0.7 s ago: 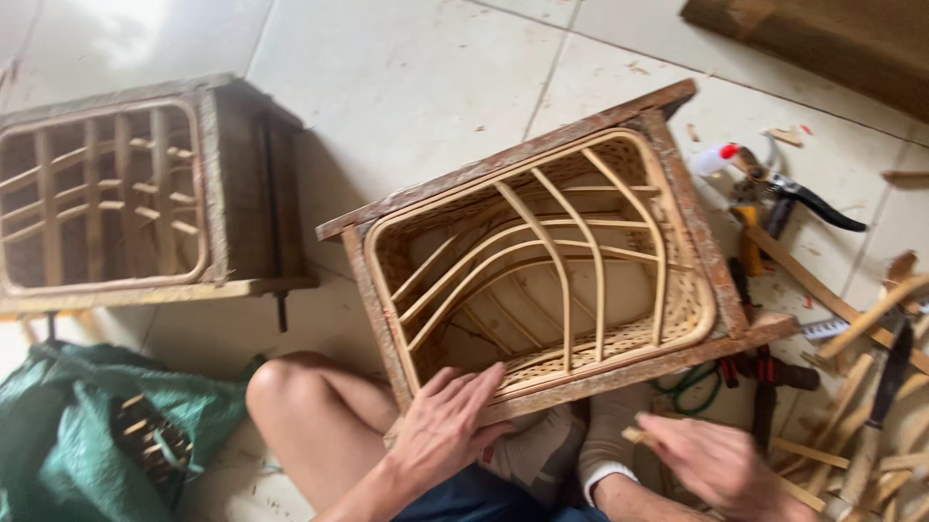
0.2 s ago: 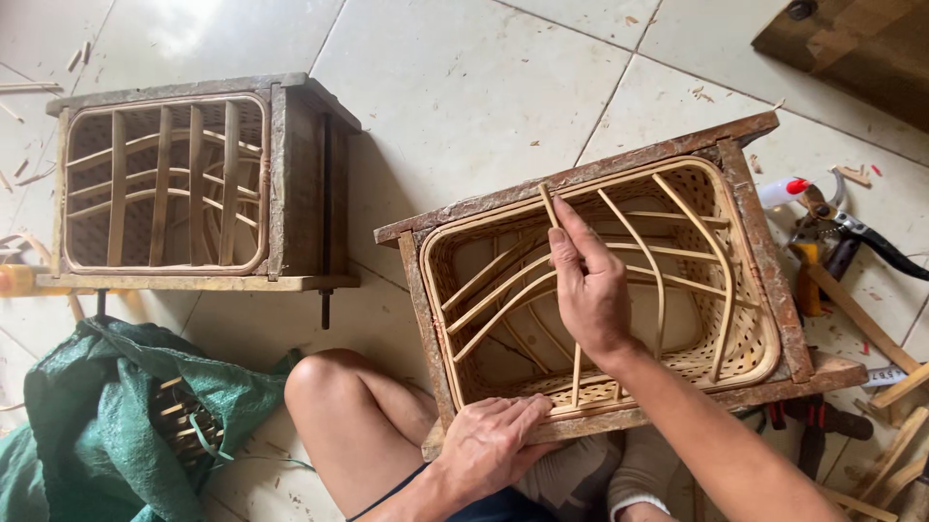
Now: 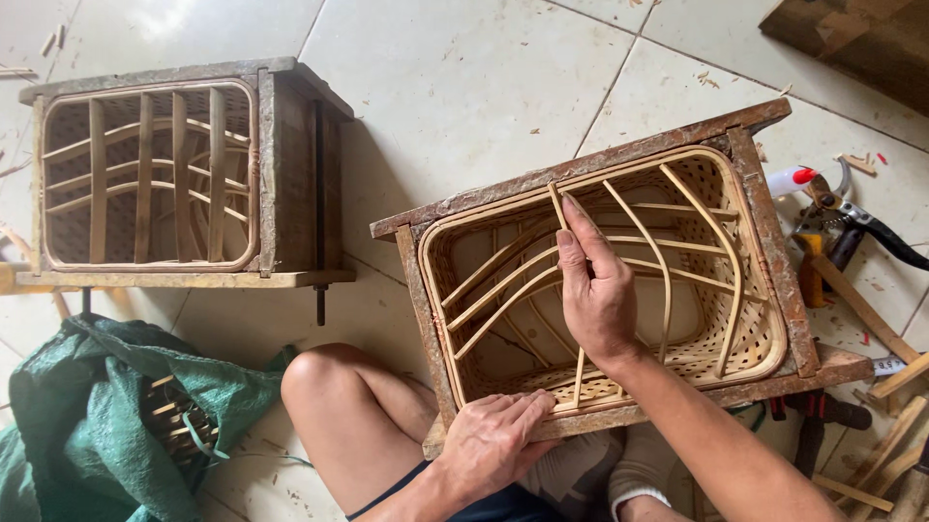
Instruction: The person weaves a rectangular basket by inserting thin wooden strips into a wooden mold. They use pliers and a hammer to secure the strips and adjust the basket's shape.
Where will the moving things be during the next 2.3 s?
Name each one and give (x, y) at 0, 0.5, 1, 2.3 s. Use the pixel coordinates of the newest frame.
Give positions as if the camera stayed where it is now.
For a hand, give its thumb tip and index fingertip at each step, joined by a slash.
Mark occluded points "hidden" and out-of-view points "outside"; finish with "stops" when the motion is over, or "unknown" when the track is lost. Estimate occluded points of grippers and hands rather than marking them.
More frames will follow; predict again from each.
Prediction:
thin wooden strip: (581, 293) (581, 287) (568, 298) (553, 303)
left hand: (549, 447)/(547, 400) (529, 367)/(524, 331) (467, 228)/(512, 186) (508, 451)/(503, 408)
right hand: (562, 240)/(568, 204) (555, 233)/(555, 201) (536, 239)/(535, 208) (687, 449)/(691, 434)

